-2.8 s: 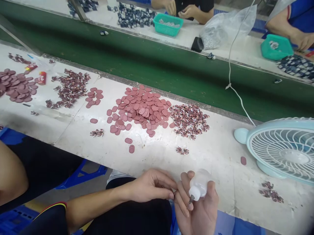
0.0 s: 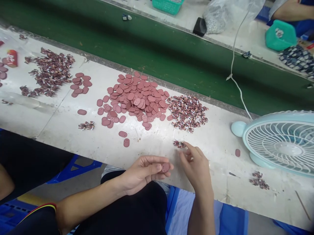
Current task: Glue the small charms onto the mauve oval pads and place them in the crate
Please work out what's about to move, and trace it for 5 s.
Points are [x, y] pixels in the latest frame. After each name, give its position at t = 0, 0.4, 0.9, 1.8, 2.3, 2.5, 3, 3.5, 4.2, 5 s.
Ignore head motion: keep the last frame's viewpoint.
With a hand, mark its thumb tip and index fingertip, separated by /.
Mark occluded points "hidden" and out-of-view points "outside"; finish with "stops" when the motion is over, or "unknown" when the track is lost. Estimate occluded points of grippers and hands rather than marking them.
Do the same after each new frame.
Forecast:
clear plastic glue bottle: [217, 169] [217, 169] [217, 169] [217, 169] [217, 169] [217, 169] [217, 169] [217, 169] [217, 169] [219, 209]
mauve oval pad: [165, 168] [161, 165] [171, 177] [172, 175] [214, 207] [225, 216] hidden hidden hidden hidden
mauve oval pad: [127, 142] [127, 142] [127, 142] [127, 142] [128, 143] [126, 144] [134, 155] [135, 156] [153, 167] [174, 181]
small metallic charm: [183, 145] [186, 156] [177, 180] [178, 175] [219, 211] [229, 220] hidden hidden hidden hidden
left hand: [163, 167]/[168, 161] [159, 164]/[164, 159] [169, 181]/[172, 170] [171, 175]/[171, 179] [127, 148]/[130, 143] [128, 148]/[129, 144] [134, 150]/[134, 149] [137, 151]/[135, 149] [150, 168]/[154, 160] [173, 183]/[178, 173]
right hand: [182, 155]/[183, 144] [187, 157]/[185, 155] [175, 183]/[173, 177] [175, 178]/[175, 173] unknown

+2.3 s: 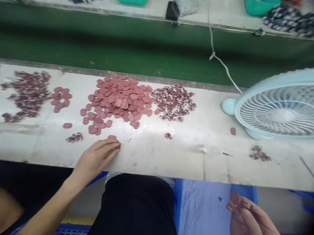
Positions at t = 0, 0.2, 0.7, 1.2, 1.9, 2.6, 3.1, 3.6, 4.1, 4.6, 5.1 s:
clear plastic glue bottle: [212, 151] [212, 151] [212, 151] [212, 151] [212, 151] [208, 190] [212, 191] [215, 192] [216, 162] [210, 154] [210, 154]
mauve oval pad: [217, 190] [231, 195] hidden hidden hidden hidden hidden hidden hidden hidden hidden
mauve oval pad: [118, 146] [117, 148] [123, 157] [124, 157] [143, 164] [161, 173] [158, 172] [158, 172] [155, 170] [142, 160] [143, 161]
small metallic charm: [221, 193] [235, 199] hidden hidden hidden hidden hidden hidden hidden hidden hidden
small metallic charm: [168, 136] [168, 136] [168, 136] [168, 136] [168, 136] [168, 136] [168, 136] [168, 136] [168, 136] [168, 136] [173, 158]
left hand: [117, 150]/[120, 145] [119, 151]/[120, 147] [121, 151]/[123, 151] [122, 151]/[122, 150] [140, 165]/[144, 157] [160, 175]/[168, 164] [158, 174]/[168, 165] [157, 174]/[166, 164] [155, 171]/[163, 162] [142, 160]/[149, 154] [144, 162]/[150, 153]

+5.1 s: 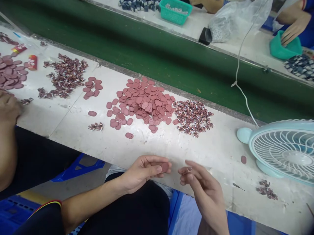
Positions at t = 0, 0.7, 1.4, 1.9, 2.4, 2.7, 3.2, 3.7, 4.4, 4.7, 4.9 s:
mauve oval pad: [164, 167] [173, 179] [175, 178] [219, 233] [221, 217] [217, 210] [218, 212] hidden hidden hidden hidden
mauve oval pad: [129, 136] [129, 136] [129, 136] [130, 135] [141, 147] [149, 157] [147, 156] [149, 154] [143, 156] stops
small metallic charm: [187, 171] [178, 180] [180, 177] outside [217, 214] [214, 208] [215, 209] hidden hidden hidden hidden
bunch of metallic charms: hidden hidden hidden hidden hidden hidden hidden hidden [184, 139] [183, 133] [180, 143]
left hand: [164, 168]/[168, 161] [172, 186]/[173, 174] [175, 183]/[176, 182] [130, 138]/[130, 135] unknown
right hand: [188, 173]/[186, 162] [176, 185]/[176, 178] [178, 181]/[179, 176] outside/[225, 233] [216, 207]/[218, 207] [216, 202]/[218, 202] [222, 205]/[221, 204] [204, 198]/[202, 190] [179, 137]/[186, 129] [177, 134]/[185, 123] [175, 146]/[180, 137]

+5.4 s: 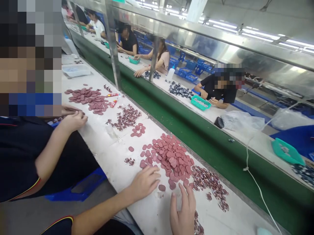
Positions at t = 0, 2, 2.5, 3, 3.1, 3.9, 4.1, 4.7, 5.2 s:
bunch of mauve oval pads: [148, 161] [166, 186] [162, 192] [157, 199] stops
left hand: [158, 180]/[161, 176] [166, 207]/[170, 184] [164, 213]/[173, 193] [176, 187]/[177, 185] [176, 185]/[176, 186] outside outside outside outside

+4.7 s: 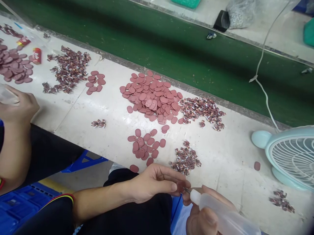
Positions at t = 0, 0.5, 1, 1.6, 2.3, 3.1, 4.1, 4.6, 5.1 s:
clear plastic glue bottle: [226, 214] [226, 216] [226, 221] [235, 185] [228, 179] stops
mauve oval pad: [181, 186] [180, 186] [182, 187] [180, 186] [168, 173] [180, 187] [189, 190] outside [233, 217]
small metallic charm: hidden hidden hidden hidden [191, 177] [185, 190] [195, 191] outside [230, 217]
left hand: [181, 188]/[188, 179] [182, 188]/[188, 180] [182, 188]/[189, 181] [177, 187]/[186, 179] [167, 173]/[172, 167] [178, 195]/[183, 181] [176, 185]/[179, 177] [163, 149]/[165, 148] [173, 164]/[172, 162]
right hand: [205, 201]/[208, 190] [211, 211]/[209, 191] [207, 215]/[203, 193] [246, 175]/[223, 180] [188, 179]/[189, 177] [183, 191]/[184, 187] [197, 196]/[200, 189] outside [233, 209]/[235, 209]

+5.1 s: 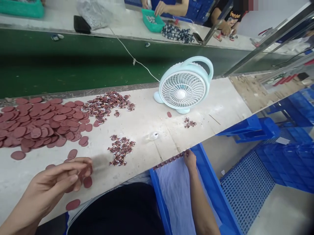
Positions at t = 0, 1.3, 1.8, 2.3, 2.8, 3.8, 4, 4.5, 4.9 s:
clear plastic glue bottle: [153, 136] [153, 136] [145, 148] [143, 152] [136, 166] [136, 170] [144, 163] [151, 138] [151, 138]
mauve oval pad: [81, 172] [96, 173] [105, 173] [106, 176] [107, 178] [106, 177] [104, 177] [89, 175] [89, 174]
left hand: [82, 167]/[84, 167] [92, 175]/[97, 167] [104, 182]/[109, 162] [102, 180]/[106, 172] [103, 182]/[113, 168] [101, 182]/[112, 168] [100, 181]/[109, 168] [87, 178]/[93, 166] [86, 176]/[94, 165]
right hand: [184, 148]/[186, 147] [170, 145]/[154, 149] [146, 142]/[137, 145] [137, 152]/[131, 151] [117, 167]/[124, 158] [114, 169]/[119, 162] [125, 162]/[126, 156] [138, 147]/[137, 145] [134, 148]/[134, 143]

